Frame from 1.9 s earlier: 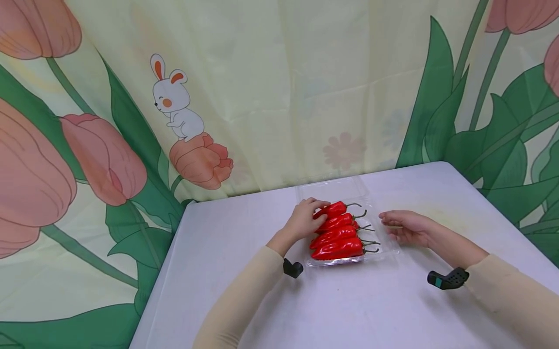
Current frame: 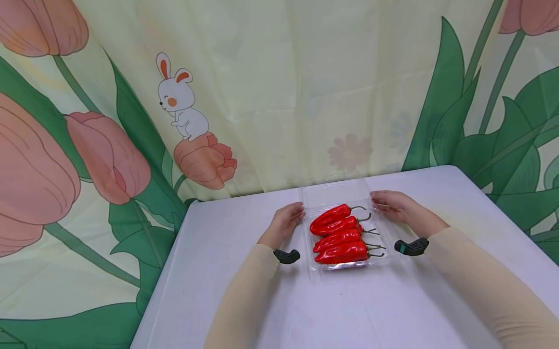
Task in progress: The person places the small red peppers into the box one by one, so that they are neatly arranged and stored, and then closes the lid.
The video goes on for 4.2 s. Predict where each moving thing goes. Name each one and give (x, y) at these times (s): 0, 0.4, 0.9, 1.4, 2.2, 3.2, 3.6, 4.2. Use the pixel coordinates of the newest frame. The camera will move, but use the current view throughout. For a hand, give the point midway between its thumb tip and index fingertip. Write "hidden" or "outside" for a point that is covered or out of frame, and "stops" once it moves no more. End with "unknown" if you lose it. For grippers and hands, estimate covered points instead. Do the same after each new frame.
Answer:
clear plastic box with hinged lid: (346, 231) (341, 231) (335, 229) (330, 224) (330, 227) stops
left hand: (305, 205) (301, 202) (294, 199) (290, 198) (290, 213) (293, 242) (297, 263) (300, 263)
right hand: (373, 195) (371, 194) (367, 192) (364, 192) (368, 200) (378, 233) (385, 261) (382, 256)

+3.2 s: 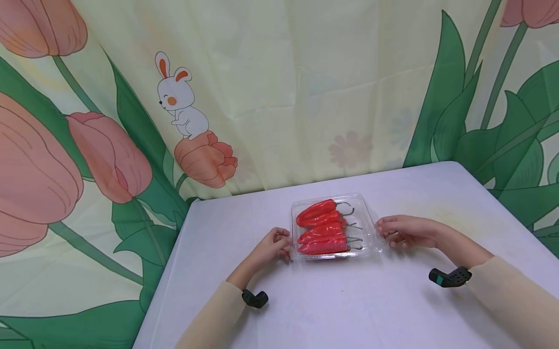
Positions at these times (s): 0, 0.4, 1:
left hand: (294, 239) (298, 261) (301, 260)
right hand: (379, 229) (386, 257) (383, 253)

